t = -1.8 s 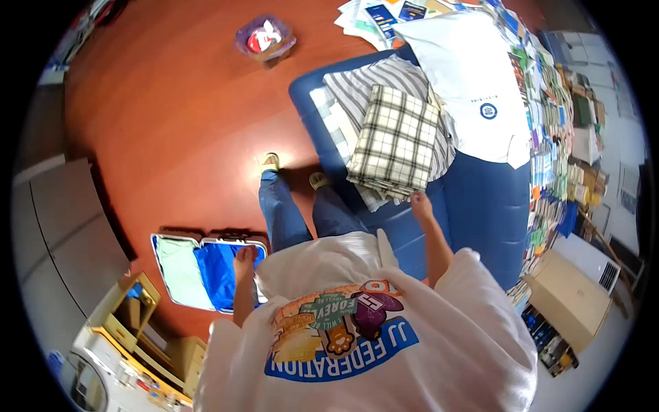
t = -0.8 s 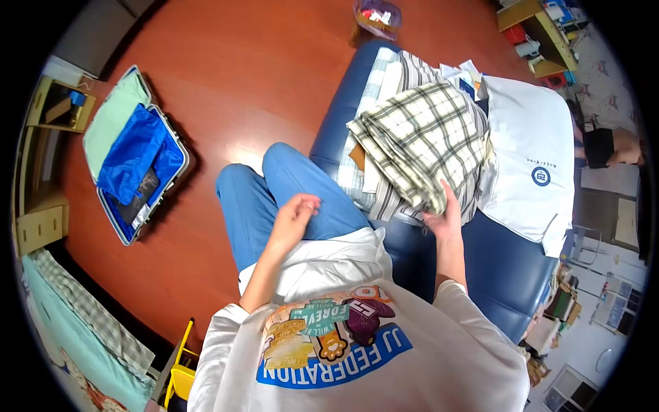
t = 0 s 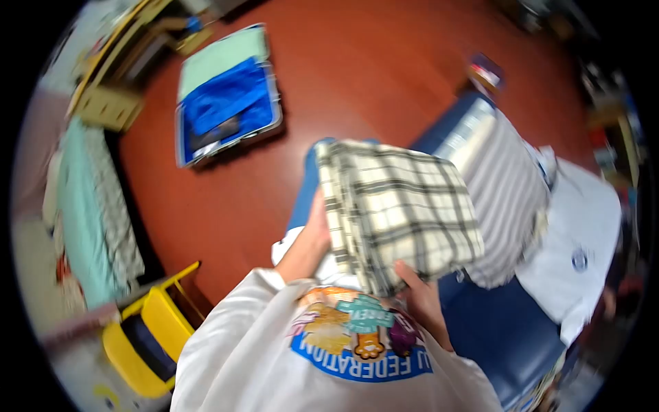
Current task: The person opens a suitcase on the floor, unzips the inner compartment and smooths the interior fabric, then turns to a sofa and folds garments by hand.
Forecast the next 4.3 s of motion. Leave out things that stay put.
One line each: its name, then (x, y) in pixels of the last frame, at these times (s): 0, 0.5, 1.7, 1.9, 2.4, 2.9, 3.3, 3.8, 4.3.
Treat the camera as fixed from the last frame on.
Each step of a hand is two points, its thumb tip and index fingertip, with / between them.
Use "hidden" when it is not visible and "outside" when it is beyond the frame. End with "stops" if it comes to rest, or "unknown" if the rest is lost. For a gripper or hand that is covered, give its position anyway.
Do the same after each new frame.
cream and black plaid garment: (396, 211) (348, 208) (360, 201) (360, 204) (363, 199) (358, 202) (403, 232) (504, 330) (450, 306)
left hand: (329, 171)/(353, 177) (271, 201)/(298, 200) (290, 200)/(296, 198) (286, 196)/(291, 194) (295, 205)/(293, 196) (294, 199)/(297, 196) (343, 229)/(341, 204) (393, 289)/(403, 280) (394, 275)/(400, 265)
right hand: (395, 263)/(392, 260) (342, 262)/(343, 276) (396, 226)/(381, 219) (396, 227)/(384, 219) (392, 230)/(386, 222) (397, 226)/(382, 219) (461, 255)/(458, 240) (502, 358)/(519, 342) (479, 291)/(483, 289)

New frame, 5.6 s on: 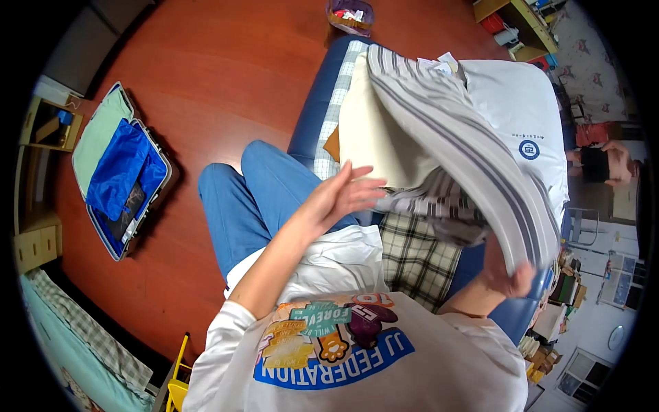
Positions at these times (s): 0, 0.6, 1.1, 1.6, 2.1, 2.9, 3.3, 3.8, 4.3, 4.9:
gray striped garment: (468, 154) (419, 86) (314, 194) (305, 191) (302, 189) (258, 163) (264, 224) (267, 214) stops
plain cream garment: (379, 134) (379, 134) (379, 134) (379, 134) (379, 134) (379, 134) (379, 134) (379, 134) (404, 121) (497, 193)
left hand: (351, 164)/(376, 175) (238, 57)/(257, 45) (240, 271)/(238, 262) (193, 261)/(200, 248) (190, 247)/(208, 247) (114, 279)/(117, 265) (186, 309)/(184, 302) (228, 223)/(222, 210) (287, 215)/(271, 189) (287, 216)/(272, 189)
right hand: (524, 241)/(534, 203) (597, 201)/(591, 207) (432, 211)/(431, 200) (435, 191)/(428, 190) (425, 186)/(422, 181) (392, 109)/(377, 96) (353, 191)/(349, 184) (377, 162)/(381, 156) (373, 142)/(376, 132) (567, 238)/(561, 227)

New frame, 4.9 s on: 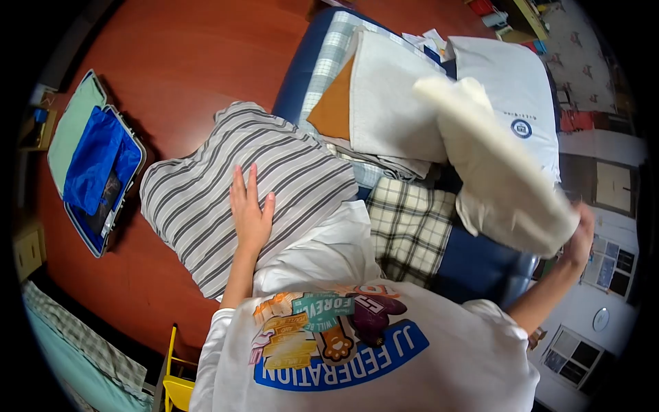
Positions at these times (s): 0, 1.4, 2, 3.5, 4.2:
plain cream garment: (496, 170) (402, 223) (402, 223) hidden hidden
folded pale gray pants: (396, 98) (398, 97) (470, 64) (368, 221) (368, 221)
mustard brown pants: (333, 108) (333, 108) (333, 108) (371, 88) (387, 80)
right hand: (564, 220)/(559, 209) (415, 145)/(398, 156) (534, 108)/(522, 103) (354, 140)/(362, 112) (388, 118)/(390, 107)

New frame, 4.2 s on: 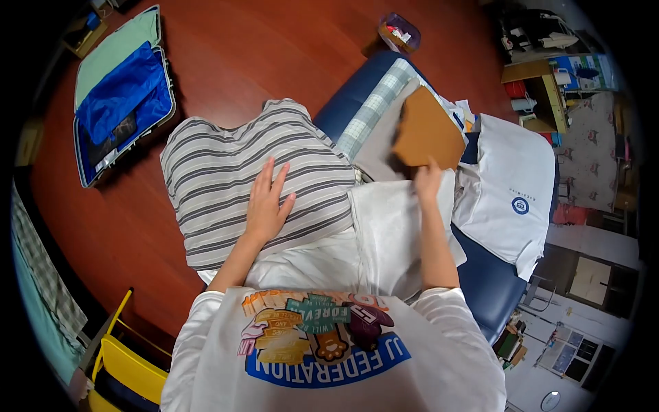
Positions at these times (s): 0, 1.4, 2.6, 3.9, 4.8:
mustard brown pants: (428, 132) (334, 192) (346, 182) (410, 196) (313, 174)
left hand: (291, 195)/(286, 164) (271, 179)/(283, 173) (316, 193)/(313, 185) (363, 218)/(363, 207) (149, 244)/(153, 233)
right hand: (414, 164)/(419, 156) (412, 180)/(409, 174) (322, 225)/(335, 190) (534, 216)/(528, 205) (453, 194)/(450, 190)

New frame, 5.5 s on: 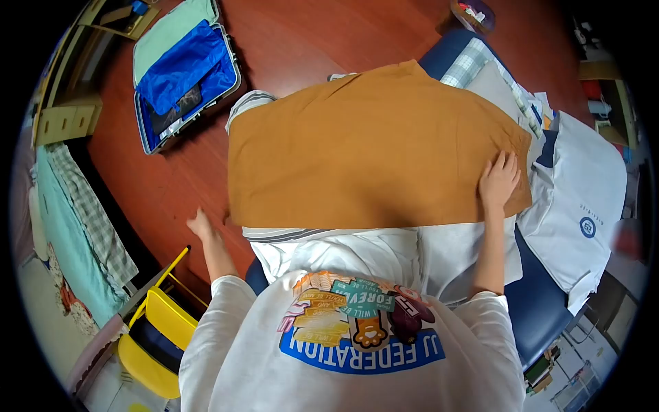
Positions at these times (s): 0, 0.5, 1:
left hand: (198, 205)/(193, 205) (282, 114)/(277, 98) (271, 110)/(266, 95)
right hand: (488, 160)/(502, 149) (416, 120)/(421, 101) (329, 118)/(335, 94)

